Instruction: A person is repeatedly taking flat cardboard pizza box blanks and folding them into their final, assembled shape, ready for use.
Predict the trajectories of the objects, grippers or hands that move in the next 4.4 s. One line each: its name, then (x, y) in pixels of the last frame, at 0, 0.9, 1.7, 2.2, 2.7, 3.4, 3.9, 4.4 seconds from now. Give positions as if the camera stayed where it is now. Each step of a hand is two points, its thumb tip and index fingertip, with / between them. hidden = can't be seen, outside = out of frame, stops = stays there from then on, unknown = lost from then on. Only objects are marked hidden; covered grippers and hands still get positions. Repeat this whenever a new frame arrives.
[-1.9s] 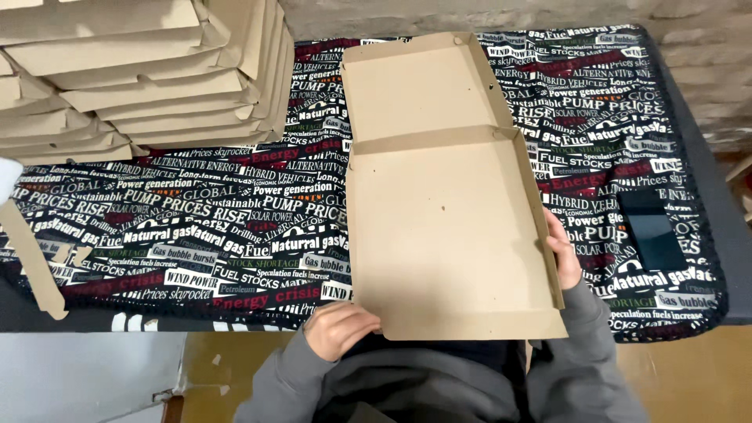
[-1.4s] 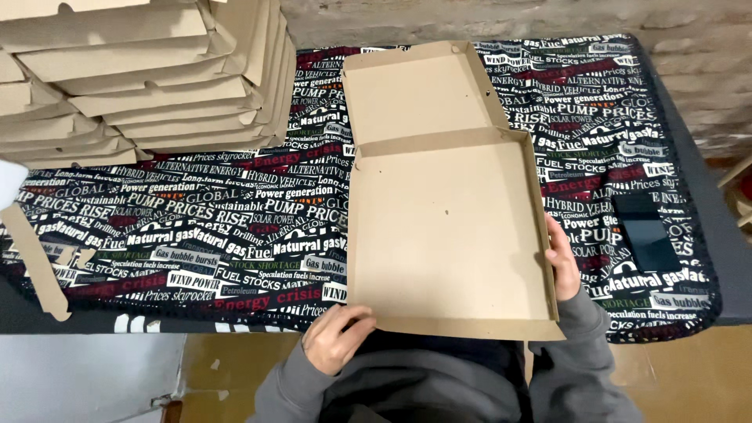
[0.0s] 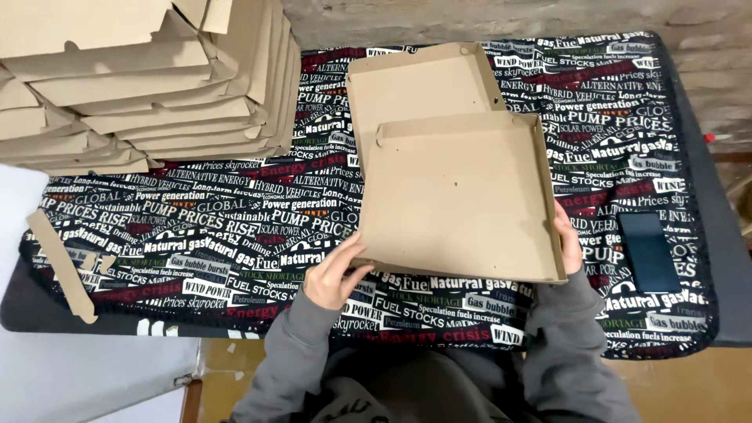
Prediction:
brown cardboard pizza box: (450, 170) (471, 162) (476, 91) (444, 94) (433, 103) (419, 167) (416, 171) (423, 165)
left hand: (370, 265)/(365, 248) (381, 255)/(369, 258) (308, 223)/(339, 164) (389, 141)/(370, 134) (367, 132)/(354, 135) (335, 176)/(334, 173) (328, 172)/(329, 163) (354, 93)/(347, 99)
right hand: (555, 217)/(546, 191) (567, 208)/(551, 178) (508, 191)/(503, 179) (512, 124)/(523, 120) (499, 118)/(512, 118) (477, 203)/(482, 195) (471, 210)/(497, 183) (485, 150)/(496, 155)

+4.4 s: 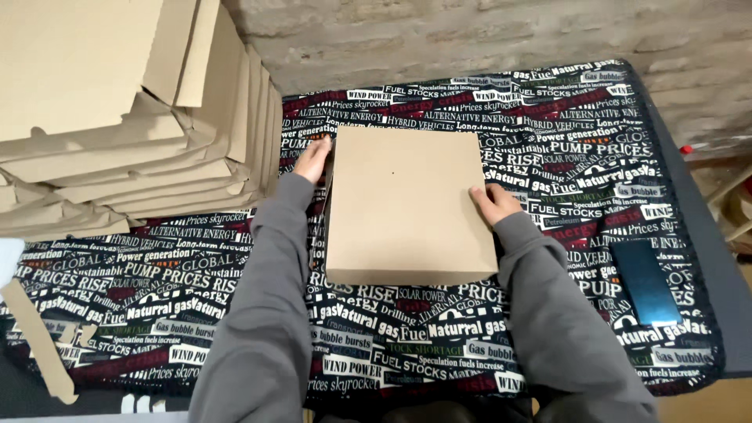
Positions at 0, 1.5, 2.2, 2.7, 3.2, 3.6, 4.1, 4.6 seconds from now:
brown cardboard pizza box: (409, 204) (399, 214) (402, 225) (398, 229) (398, 229) (400, 236) (387, 214) (386, 191)
left hand: (334, 140)/(328, 144) (319, 142)/(311, 137) (305, 155)/(312, 154) (294, 157)/(303, 159) (293, 157)/(314, 153) (294, 161)/(311, 160) (292, 168)/(276, 164) (290, 179)/(275, 182)
right hand: (469, 188)/(481, 189) (455, 200)/(467, 182) (461, 188)/(463, 177) (463, 196)/(465, 174) (457, 198)/(459, 174) (462, 206)/(460, 178) (484, 194)/(465, 179) (484, 191)/(479, 172)

